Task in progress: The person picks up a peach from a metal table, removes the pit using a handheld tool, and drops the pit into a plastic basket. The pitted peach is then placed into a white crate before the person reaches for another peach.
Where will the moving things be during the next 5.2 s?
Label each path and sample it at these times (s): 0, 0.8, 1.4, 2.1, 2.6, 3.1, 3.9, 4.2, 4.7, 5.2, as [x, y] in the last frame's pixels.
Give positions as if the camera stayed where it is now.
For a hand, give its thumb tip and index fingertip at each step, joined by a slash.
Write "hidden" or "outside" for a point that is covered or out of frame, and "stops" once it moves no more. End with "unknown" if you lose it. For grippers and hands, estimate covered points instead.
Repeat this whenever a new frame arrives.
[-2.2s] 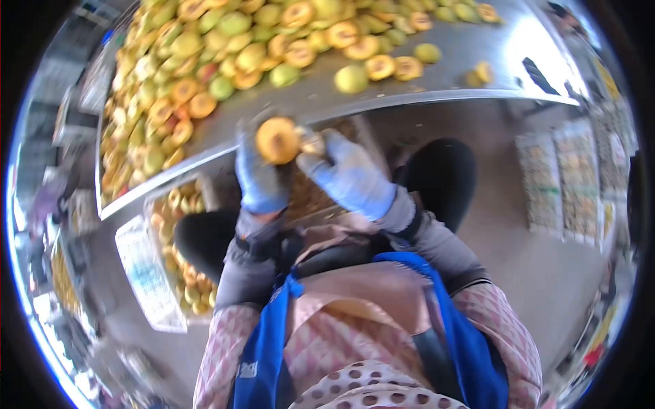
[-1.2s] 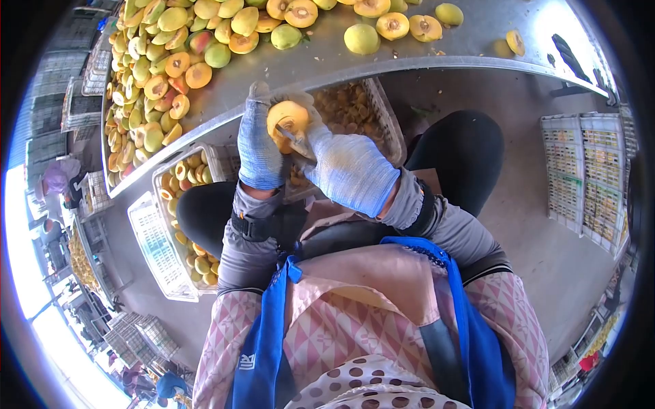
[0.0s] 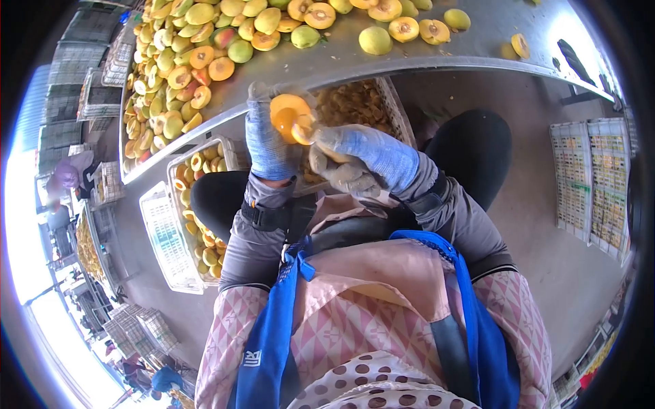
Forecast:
pitting tool with wooden handle: [319, 144] [343, 106] [372, 88] [333, 94] [345, 87] [334, 102] [326, 111] [321, 115] [322, 120] [321, 123]
yellow-green peach half: [375, 40] [375, 40] [349, 28] [320, 82] [324, 79] [301, 93] [316, 95] [314, 100] [314, 105] [318, 106]
left hand: [251, 92]/[289, 91] [291, 53]/[286, 33] [328, 17]/[351, 20] [303, 75]/[311, 57] [301, 69]/[316, 51] [285, 86]/[290, 72] [295, 84]/[304, 75] [285, 89]/[298, 78] [287, 91]/[303, 83] [294, 88]/[312, 89]
right hand: [326, 135]/[327, 168] [342, 125]/[351, 115] [367, 108]/[379, 96] [333, 120]/[340, 109] [335, 112]/[343, 99] [329, 121]/[340, 109] [319, 140]/[317, 121] [319, 144]/[317, 125] [324, 154]/[317, 142] [321, 155]/[315, 144]

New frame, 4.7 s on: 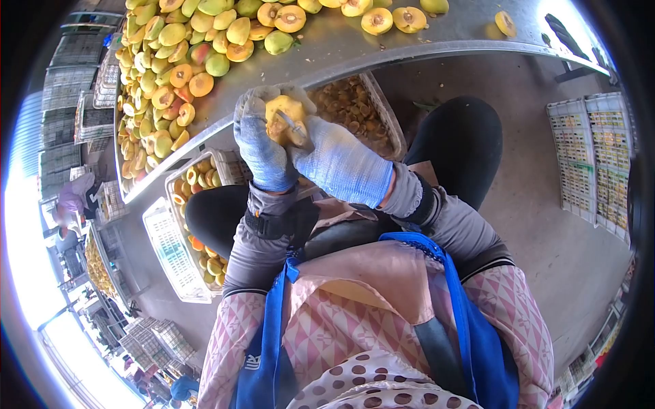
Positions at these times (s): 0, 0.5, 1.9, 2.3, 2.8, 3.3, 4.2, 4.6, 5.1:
pitting tool with wooden handle: [294, 130] [293, 133] [302, 139] [295, 140] [304, 154] [356, 94] [332, 126] [307, 115] [298, 122]
yellow-green peach half: [283, 116] [287, 117] [294, 124] [253, 136] hidden hidden hidden hidden hidden
yellow peach half: [377, 20] [377, 20] [377, 20] [377, 20] [377, 20] [377, 20] [312, 153] [271, 127] [274, 120]
left hand: [253, 106]/[270, 95] [259, 103]/[280, 100] [274, 102]/[300, 103] [224, 124]/[242, 109] [158, 212]/[157, 207] [364, 23]/[370, 2] [306, 154]/[317, 131] [278, 138]/[273, 119] [230, 112]/[270, 98]
right hand: [299, 164]/[292, 153] [296, 166]/[289, 155] [294, 155]/[293, 149] [307, 156]/[312, 132] [321, 162]/[321, 143] [358, 114]/[373, 102] [338, 133]/[347, 121] [297, 136]/[311, 117] [295, 142]/[313, 126]

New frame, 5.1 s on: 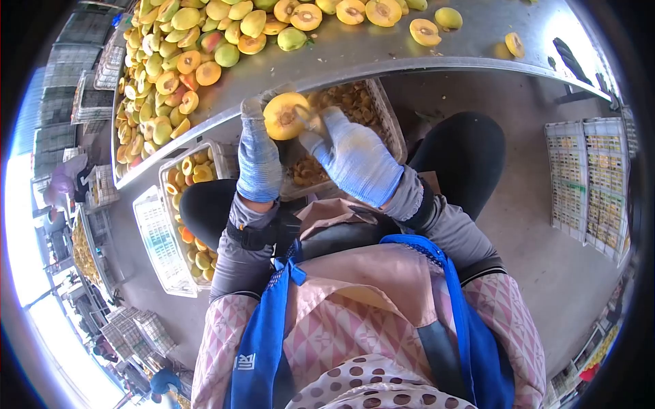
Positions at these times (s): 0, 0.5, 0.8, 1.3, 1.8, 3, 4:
pitting tool with wooden handle: [310, 120] [311, 121] [308, 128] [305, 141] [305, 144] [305, 149] [312, 129]
yellow peach half: [286, 116] [293, 111] [301, 113] [300, 125] [302, 128] [300, 132] [289, 127]
left hand: [244, 102]/[284, 93] [272, 108]/[286, 89] [288, 106]/[294, 92] [269, 102]/[305, 103] [272, 103]/[301, 106] [282, 105]/[306, 118] [256, 102]/[292, 101]
right hand: [306, 139]/[325, 125] [304, 138]/[319, 132] [306, 147]/[323, 133] [297, 162]/[305, 141] [293, 169]/[297, 156] [307, 168]/[303, 144] [319, 149]/[326, 132]

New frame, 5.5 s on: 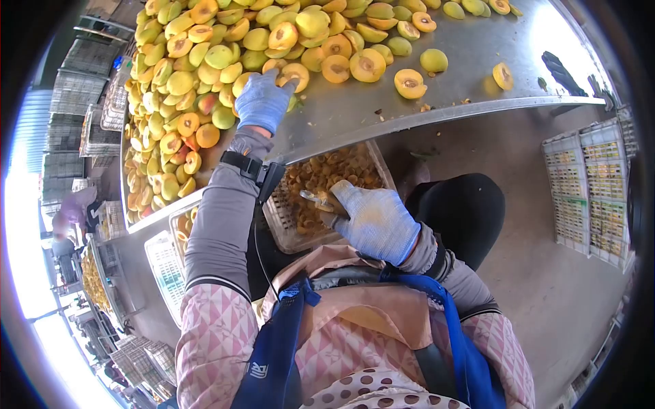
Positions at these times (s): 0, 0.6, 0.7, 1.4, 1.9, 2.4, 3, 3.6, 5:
pitting tool with wooden handle: [322, 200] [322, 188] [338, 172] [297, 180] [317, 162] [297, 206] [289, 247] [295, 213] [300, 206]
yellow peach half: [294, 78] [314, 89] [310, 107] [281, 192] [291, 186] [268, 168] [250, 178] [287, 200] [286, 205]
left hand: [295, 83]/[277, 72] [315, 94]/[307, 75] [312, 112]/[304, 93] [297, 186]/[294, 169] [301, 181]/[290, 167] [251, 158]/[247, 144] [219, 166]/[249, 159] [259, 183]/[278, 174] [265, 194]/[283, 181]
right hand: [330, 218]/[337, 194] [325, 209]/[337, 184] [328, 194]/[341, 166] [289, 204]/[296, 186] [303, 189]/[309, 181] [283, 242]/[287, 214] [283, 264]/[285, 247] [291, 225]/[295, 209] [296, 231]/[307, 211]

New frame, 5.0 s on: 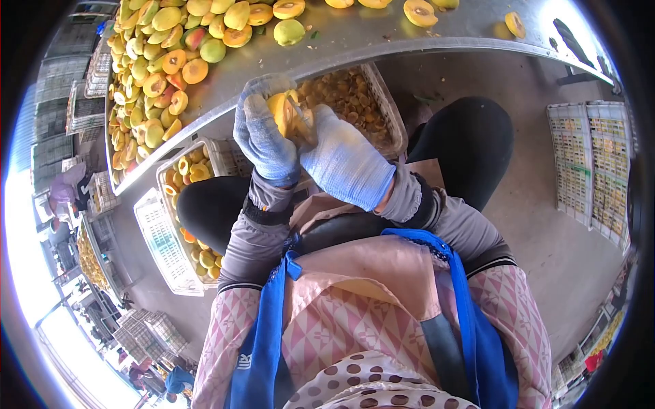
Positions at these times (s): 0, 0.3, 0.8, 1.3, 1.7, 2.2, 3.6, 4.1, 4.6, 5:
pitting tool with wooden handle: [301, 120] [297, 118] [304, 110] [300, 113] [296, 122] [295, 131] [296, 139] stops
yellow peach half: [285, 112] [284, 111] [264, 109] [273, 111] [286, 109] [284, 117] [290, 122] stops
left hand: [259, 94]/[282, 85] [264, 95]/[278, 87] [230, 100]/[255, 81] [261, 100]/[267, 84] [276, 100]/[279, 85] [272, 101]/[279, 95] [267, 102]/[291, 101] [254, 99]/[297, 107] [251, 93]/[292, 105] [250, 91]/[295, 105]
right hand: [295, 149]/[310, 125] [301, 150]/[314, 129] [294, 132]/[303, 111] [299, 136]/[312, 117] [300, 150]/[313, 126] [308, 151]/[311, 133] [306, 164]/[311, 147] [307, 165]/[311, 149] [301, 168]/[307, 143] [303, 169]/[304, 142]

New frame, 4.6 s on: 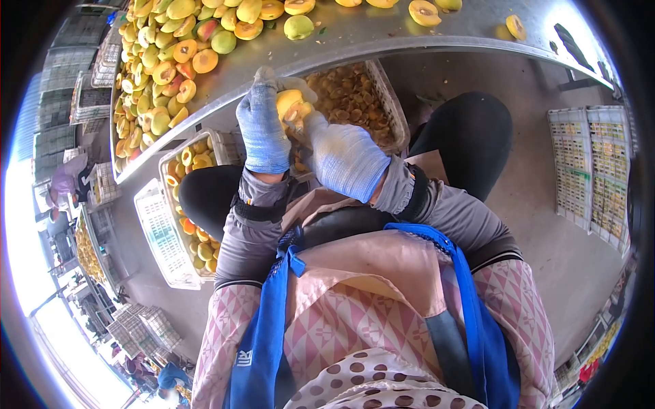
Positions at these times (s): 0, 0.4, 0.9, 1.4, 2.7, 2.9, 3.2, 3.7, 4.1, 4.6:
yellow peach half: [293, 107] [296, 106] [296, 111] [296, 111] [298, 95] [297, 93] [298, 94] [301, 99] [294, 100] [300, 101]
left hand: [263, 75]/[301, 89] [263, 71]/[304, 89] [263, 77]/[306, 96] [269, 71]/[313, 95] [275, 77]/[289, 74] [271, 76]/[288, 73] [273, 76]/[288, 75] [278, 79]/[297, 82] [269, 81]/[287, 81] [271, 84]/[298, 83]
right hand: [306, 152]/[313, 129] [308, 154]/[310, 128] [306, 162]/[305, 166] [307, 158]/[305, 141] [300, 140]/[305, 127] [299, 138]/[303, 128] [298, 133]/[304, 131] [305, 135]/[305, 125] [303, 135]/[314, 127] [310, 126]/[315, 145]

